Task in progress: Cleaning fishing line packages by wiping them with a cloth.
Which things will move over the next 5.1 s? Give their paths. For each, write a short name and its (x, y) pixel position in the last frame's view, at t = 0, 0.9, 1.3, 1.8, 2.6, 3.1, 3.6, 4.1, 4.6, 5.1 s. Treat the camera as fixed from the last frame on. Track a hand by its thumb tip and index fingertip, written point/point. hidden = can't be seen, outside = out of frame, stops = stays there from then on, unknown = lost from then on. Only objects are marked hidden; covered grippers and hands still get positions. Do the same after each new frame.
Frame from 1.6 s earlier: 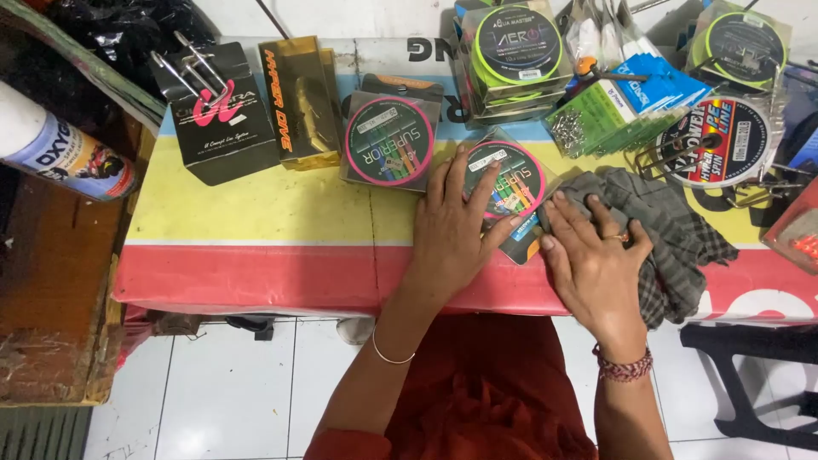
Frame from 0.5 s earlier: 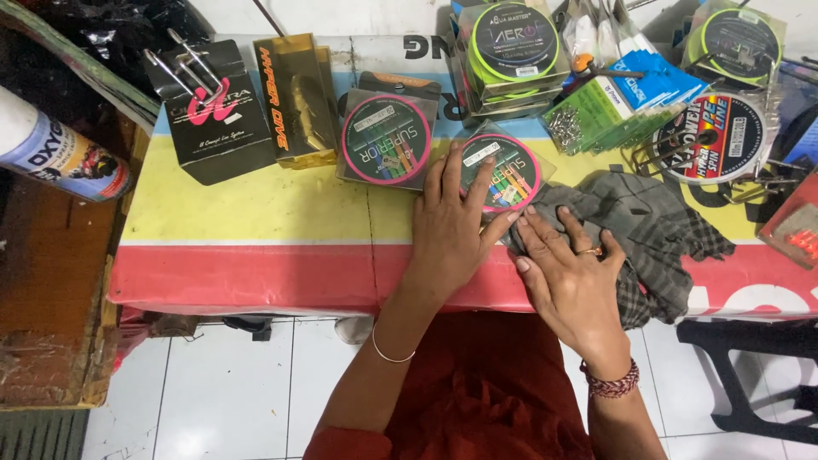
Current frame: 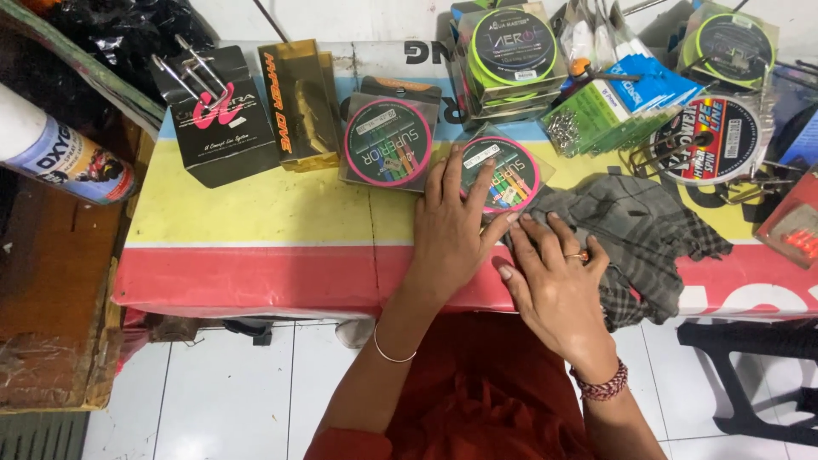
grey checked cloth: (620, 240) (616, 236) (630, 232) (628, 227) (621, 227) (622, 228) (614, 231) (609, 238) (607, 236) (619, 223)
right hand: (503, 268)/(512, 229) (509, 255)/(512, 237) (527, 236)/(532, 203) (524, 241)/(530, 198) (527, 230)/(537, 187) (529, 232)/(542, 183) (510, 268)/(518, 224) (503, 280)/(512, 240) (511, 283)/(514, 244) (527, 240)/(528, 204)

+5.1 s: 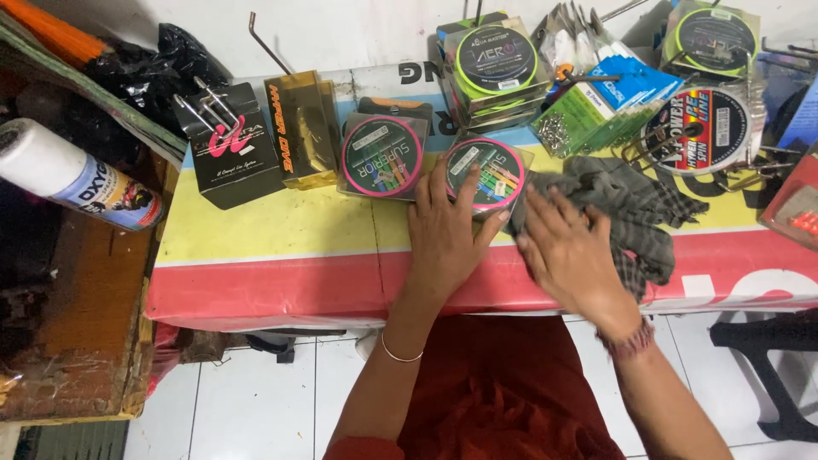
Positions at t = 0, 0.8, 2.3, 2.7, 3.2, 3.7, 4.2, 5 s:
clear fishing line package with pink spool: (484, 175) (489, 175) (486, 175) (487, 177) (497, 212) (509, 235) (519, 256) (528, 221)
grey checked cloth: (608, 217) (603, 223) (615, 215) (609, 220) (619, 233) (639, 225) (619, 218) (636, 226)
left hand: (508, 212)/(473, 166) (508, 212)/(475, 165) (508, 213)/(474, 168) (508, 215)/(475, 167) (509, 232)/(481, 202) (513, 275)/(481, 189) (502, 237)/(470, 219) (523, 258)/(487, 208)
right hand: (520, 240)/(520, 205) (521, 270)/(516, 231) (517, 225)/(529, 189) (521, 243)/(521, 209) (537, 286)/(534, 253) (644, 252)/(631, 247) (580, 247)/(573, 240) (678, 245)/(671, 229)

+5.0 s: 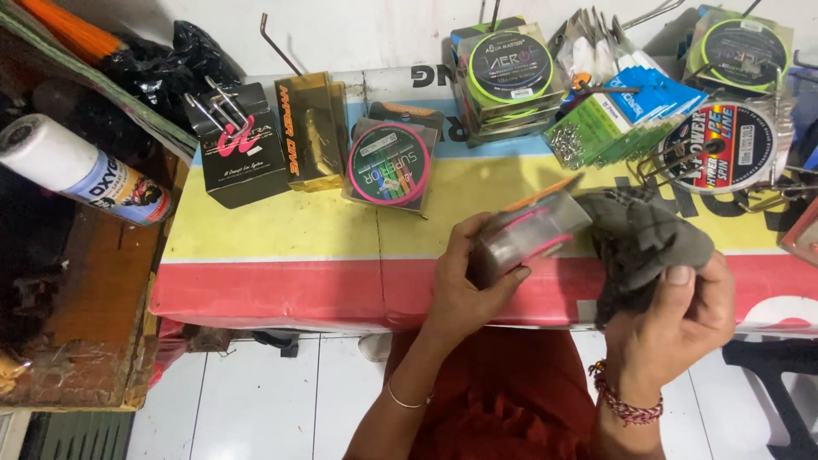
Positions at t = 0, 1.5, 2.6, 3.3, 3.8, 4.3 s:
grey checked cloth: (642, 245) (562, 271) (546, 271) (546, 268) (541, 270) (538, 269)
left hand: (523, 271)/(489, 219) (520, 284)/(508, 219) (512, 285)/(512, 217) (529, 288)/(521, 215) (505, 287)/(514, 218) (511, 285)/(518, 221)
right hand: (684, 268)/(679, 249) (505, 262)/(507, 255) (520, 236)/(526, 232) (518, 251)/(525, 247) (514, 257)/(520, 252) (510, 257)/(517, 251)

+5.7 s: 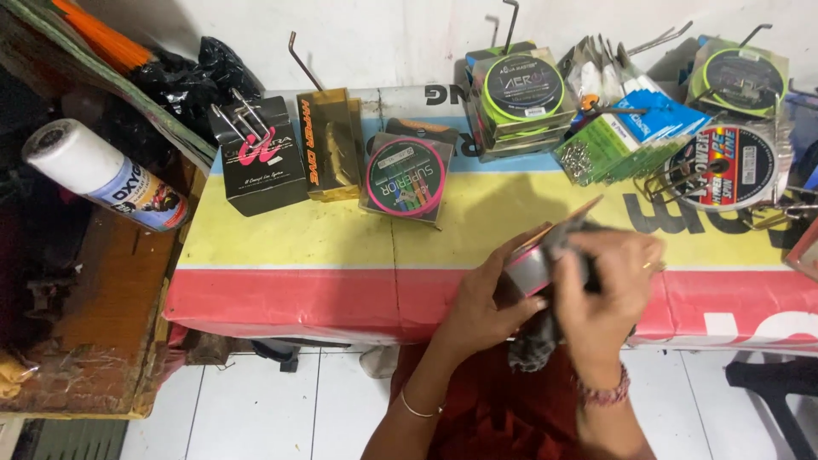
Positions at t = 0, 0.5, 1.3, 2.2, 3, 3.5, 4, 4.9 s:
grey checked cloth: (562, 284) (578, 274) (574, 270) (576, 271) (573, 271) (580, 274) (585, 274) (564, 275)
left hand: (539, 302)/(540, 232) (545, 301)/(534, 237) (544, 300)/(525, 237) (544, 302)/(534, 233) (549, 301)/(535, 232) (545, 299)/(528, 234) (549, 297)/(532, 229) (527, 293)/(521, 229)
right hand: (562, 242)/(564, 243) (593, 225)/(593, 231) (554, 238)/(562, 235) (581, 225)/(583, 230) (566, 237)/(571, 236) (588, 216)/(590, 224) (605, 204)/(605, 213) (550, 257)/(552, 250)

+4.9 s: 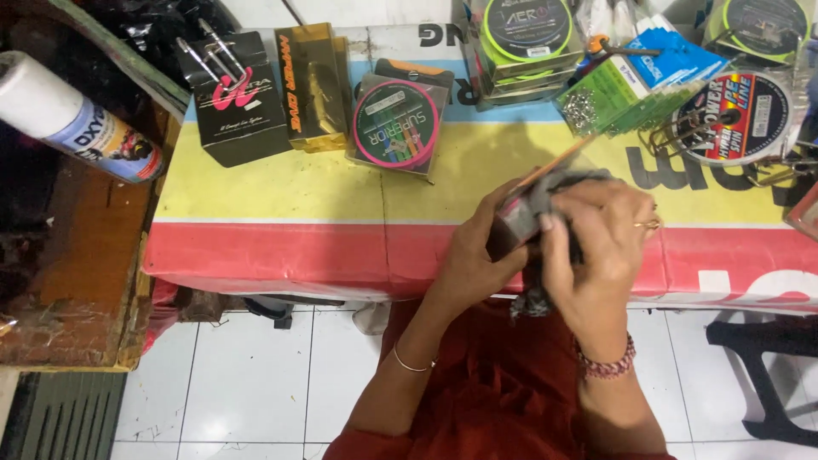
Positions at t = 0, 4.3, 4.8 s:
clear fishing line package with pink spool: (537, 204) (514, 198) (514, 198)
grey checked cloth: (562, 230) (588, 212) (591, 217)

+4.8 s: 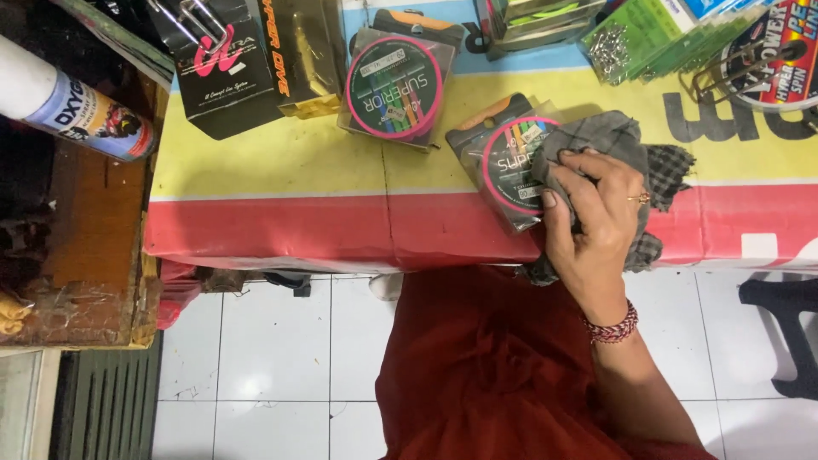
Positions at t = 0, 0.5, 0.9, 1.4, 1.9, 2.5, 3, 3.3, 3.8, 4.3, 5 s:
clear fishing line package with pink spool: (519, 162) (519, 162) (514, 152) (509, 148) (514, 146) (508, 144) (512, 149) (509, 150) (510, 153) stops
grey checked cloth: (605, 179) (600, 177) (584, 173) (581, 179) (585, 190) (582, 177) (586, 199) (587, 197) (596, 184) (592, 190) (595, 204)
right hand: (550, 190)/(549, 170) (556, 191)/(552, 175) (519, 181)/(512, 160) (525, 197)/(490, 172) (511, 179)/(486, 158) (493, 153)/(480, 144) (568, 156)/(545, 135) (565, 140)/(549, 117) (538, 122)/(513, 106) (547, 116)/(515, 105) (563, 148)/(556, 130)

